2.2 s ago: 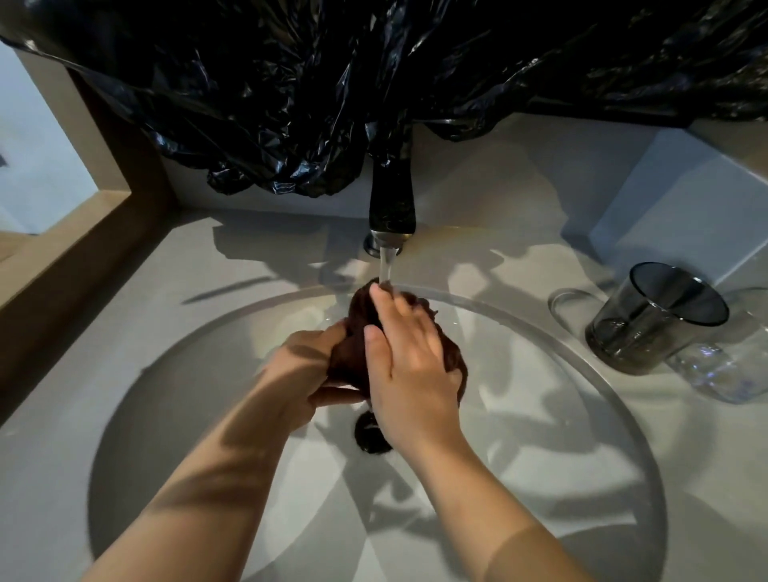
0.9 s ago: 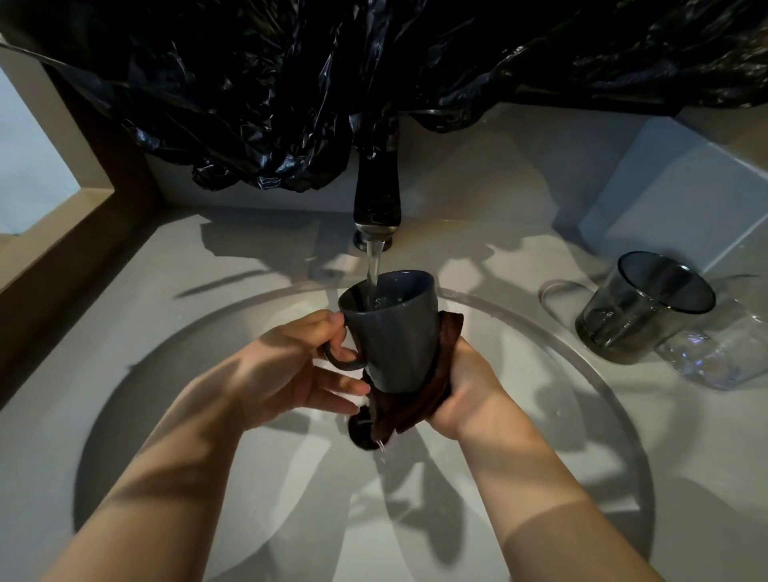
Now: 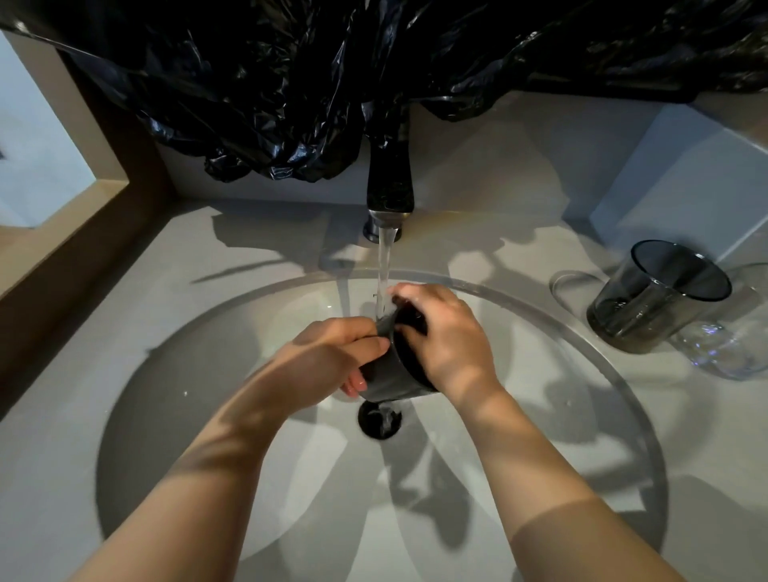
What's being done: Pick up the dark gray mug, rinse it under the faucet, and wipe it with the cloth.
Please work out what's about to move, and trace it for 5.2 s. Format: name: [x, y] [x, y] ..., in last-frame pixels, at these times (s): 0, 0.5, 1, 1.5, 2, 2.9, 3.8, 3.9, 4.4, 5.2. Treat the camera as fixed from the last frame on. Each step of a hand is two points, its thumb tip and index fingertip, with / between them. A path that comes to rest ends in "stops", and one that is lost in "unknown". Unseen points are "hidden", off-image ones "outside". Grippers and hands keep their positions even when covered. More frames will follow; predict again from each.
dark gray mug: [390, 366] [368, 343] [370, 353] [373, 346] [380, 347] [355, 312] [386, 332] [381, 337] [352, 393] [352, 360]
dark brown cloth: [410, 322] [396, 333] [435, 360] [459, 355] [443, 383] [450, 417] [494, 422] [485, 420] [482, 445] [478, 492]
left hand: [388, 340]/[382, 367] [377, 326]/[374, 347] [356, 317]/[346, 345] [344, 325]/[343, 354] [353, 325]/[356, 354] [371, 346]/[363, 365] [351, 302]/[347, 314] [342, 312]/[343, 309] [352, 366]/[338, 403] [322, 415]/[322, 401]
right hand: [401, 321]/[386, 281] [383, 317]/[385, 293] [416, 318]/[412, 307] [466, 318]/[460, 312] [441, 336]/[440, 330] [441, 364]/[439, 354] [487, 363]/[485, 352] [477, 360]/[479, 348] [471, 391]/[464, 377] [459, 427]/[451, 400]

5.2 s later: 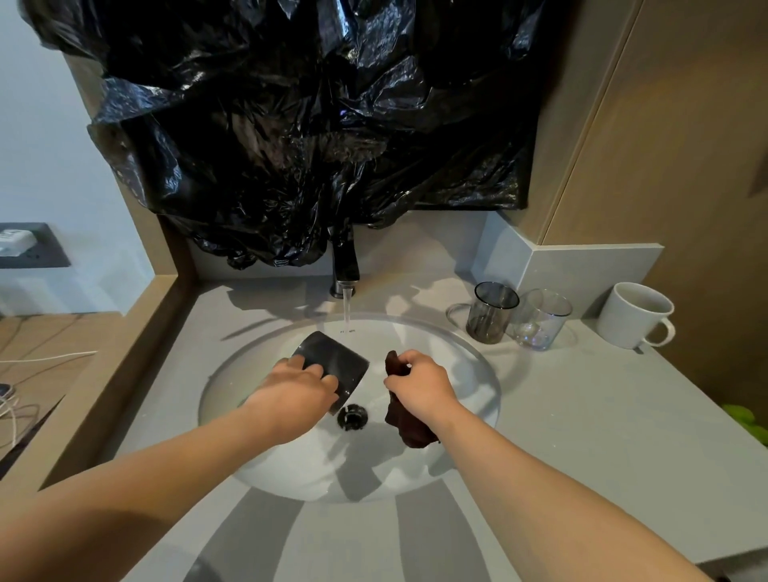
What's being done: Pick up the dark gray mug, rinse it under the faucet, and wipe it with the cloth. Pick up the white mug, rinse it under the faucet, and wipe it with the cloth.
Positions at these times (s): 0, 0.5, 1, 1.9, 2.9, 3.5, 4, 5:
dark gray mug: [334, 366] [374, 367] [512, 351] [579, 331] [590, 313] stops
white mug: [634, 316] [634, 316] [634, 316] [634, 316] [634, 316] [631, 311] [653, 320] [466, 349]
dark brown cloth: [404, 408] [423, 385] [585, 367] [653, 371] [688, 368] [708, 382] [705, 382] [523, 375]
left hand: [323, 388]/[320, 386] [349, 350]/[345, 374] [493, 336]/[503, 362] [581, 339]/[600, 356] [613, 335]/[625, 338] [671, 331]/[656, 330] [656, 327]/[669, 343] [447, 352]/[459, 377]
right hand: [392, 379]/[387, 367] [416, 352]/[417, 342] [577, 332]/[584, 324] [644, 338]/[644, 332] [684, 333]/[680, 330] [703, 352]/[702, 351] [697, 352]/[697, 350] [513, 345]/[512, 340]

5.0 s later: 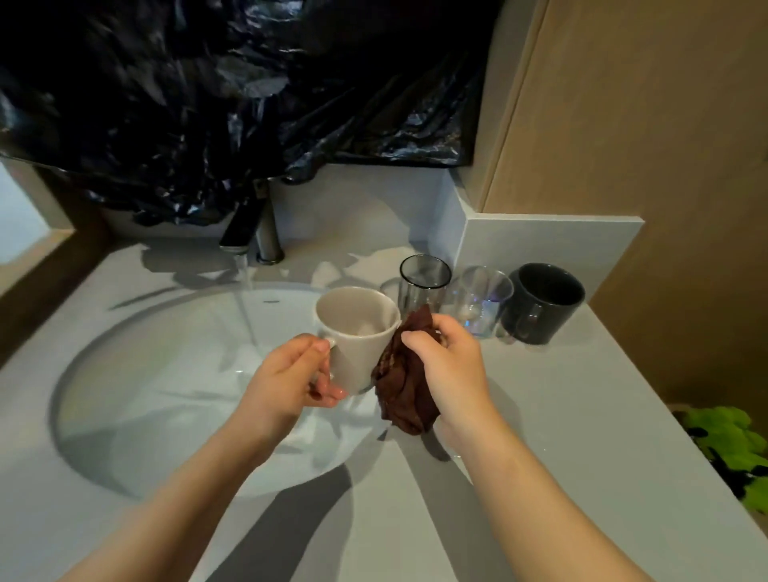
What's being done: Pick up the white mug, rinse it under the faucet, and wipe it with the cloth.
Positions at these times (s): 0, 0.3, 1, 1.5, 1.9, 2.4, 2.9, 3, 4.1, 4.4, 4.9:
white mug: [356, 336] [250, 338] [256, 329] [248, 326] [259, 334] [249, 333] [263, 336] [261, 342] [257, 338] [254, 346] [250, 352]
dark brown cloth: [406, 374] [293, 377] [293, 350] [298, 352] [301, 355] [300, 356] [310, 356] [310, 356] [287, 336] [280, 334] [288, 356]
left hand: [320, 340]/[324, 371] [215, 347]/[216, 374] [226, 323]/[224, 341] [219, 320]/[211, 339] [235, 331]/[230, 355] [249, 347]/[241, 359] [242, 310]/[239, 325] [235, 317]/[232, 325] [246, 311]/[240, 327] [243, 314]/[231, 330] [249, 323]/[247, 315]
right hand: [402, 336]/[399, 331] [292, 340]/[290, 337] [294, 324]/[294, 322] [300, 328]/[299, 325] [302, 331]/[301, 327] [301, 331]/[299, 327] [311, 332]/[313, 329] [311, 333]/[312, 331] [287, 307]/[294, 302] [254, 337]/[259, 312] [253, 341]/[261, 339]

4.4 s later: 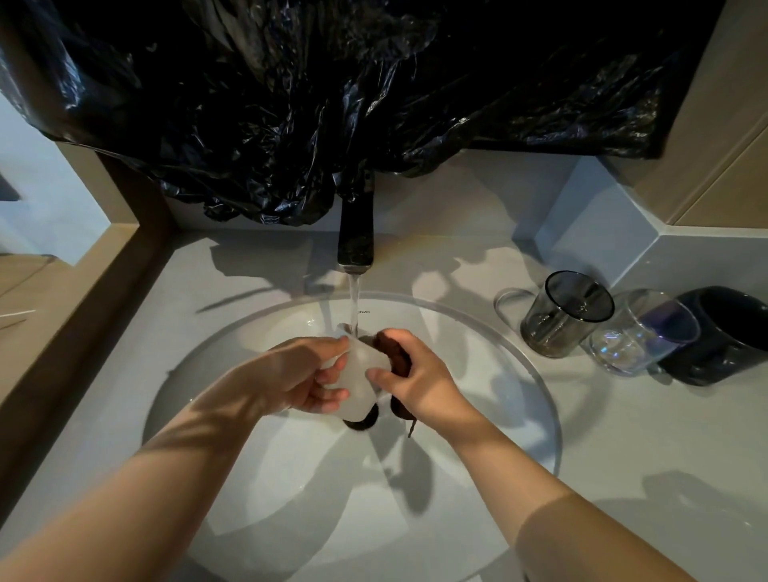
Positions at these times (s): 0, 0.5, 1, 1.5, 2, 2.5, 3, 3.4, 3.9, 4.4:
white mug: [361, 377] [358, 385] [359, 370] [349, 338] [362, 373] [364, 359] [353, 335] [351, 334] [347, 350] [351, 345]
dark brown cloth: [397, 366] [416, 400] [409, 339] [361, 351] [377, 343] [386, 331] [364, 329] [362, 339] [367, 332] [383, 321]
left hand: [349, 339]/[342, 363] [357, 349]/[355, 340] [331, 331]/[345, 353] [325, 320]/[350, 347] [341, 322]/[352, 334] [350, 311]/[341, 306] [337, 298]/[337, 294] [341, 310]/[344, 306] [336, 304]/[340, 300] [329, 300]/[343, 305]
right hand: [365, 368]/[371, 339] [369, 377]/[381, 377] [413, 322]/[415, 317] [344, 347]/[353, 306] [378, 324]/[381, 308] [387, 305]/[386, 286] [355, 315]/[386, 296] [351, 319]/[373, 294] [359, 310]/[378, 284] [379, 292]/[392, 282]

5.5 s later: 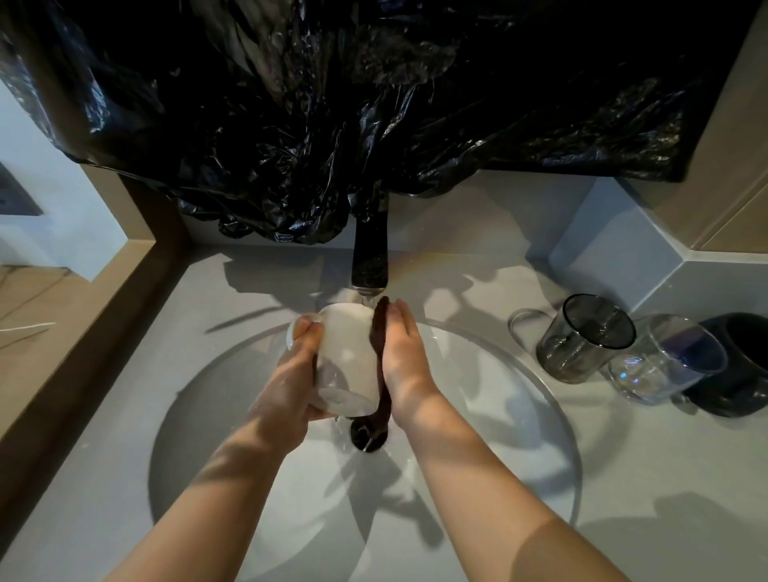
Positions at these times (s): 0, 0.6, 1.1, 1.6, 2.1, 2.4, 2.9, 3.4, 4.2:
white mug: [347, 359] [329, 353] [355, 343] [354, 361] [340, 334] [358, 355] [346, 353] [360, 362] [369, 375]
dark brown cloth: [379, 366] [368, 346] [365, 409] [383, 387] [353, 370] [392, 392] [371, 373] [399, 382] [403, 403]
left hand: [314, 316]/[337, 324] [304, 312]/[344, 322] [320, 308]/[357, 319] [367, 326]/[337, 313] [336, 320]/[353, 329] [346, 326]/[364, 332] [358, 321]/[357, 325] [337, 316]/[370, 337] [384, 389]/[368, 310]
right hand: [384, 300]/[392, 291] [377, 321]/[374, 307] [379, 324]/[370, 315] [374, 325]/[377, 321] [332, 347]/[365, 303] [393, 303]/[355, 323] [350, 333]/[388, 303] [398, 311]/[366, 325] [384, 344]/[385, 351]

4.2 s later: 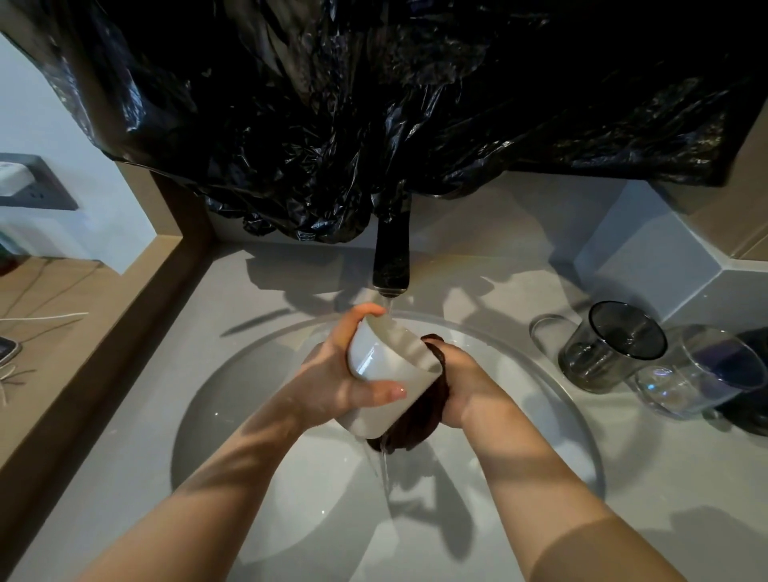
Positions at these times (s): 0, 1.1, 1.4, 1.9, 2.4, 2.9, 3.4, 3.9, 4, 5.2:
white mug: [386, 376] [361, 362] [367, 363] [348, 359] [340, 358] [336, 358] [365, 396] [352, 381] [362, 384] [355, 373]
dark brown cloth: [420, 406] [411, 380] [416, 382] [397, 373] [389, 375] [386, 389] [408, 367] [380, 366] [397, 368] [385, 358]
left hand: [403, 390]/[388, 311] [361, 329]/[364, 324] [366, 340]/[363, 318] [345, 328]/[354, 322] [333, 325]/[348, 327] [324, 328]/[337, 328] [350, 360]/[360, 333] [353, 340]/[357, 356] [363, 344]/[362, 351] [349, 336]/[349, 336]
right hand: [402, 346]/[403, 352] [418, 324]/[408, 327] [417, 312]/[400, 324] [397, 310]/[385, 306] [386, 311]/[373, 316] [370, 331]/[358, 337] [369, 336]/[369, 345] [378, 340]/[365, 323] [398, 331]/[406, 308] [390, 347]/[388, 321]

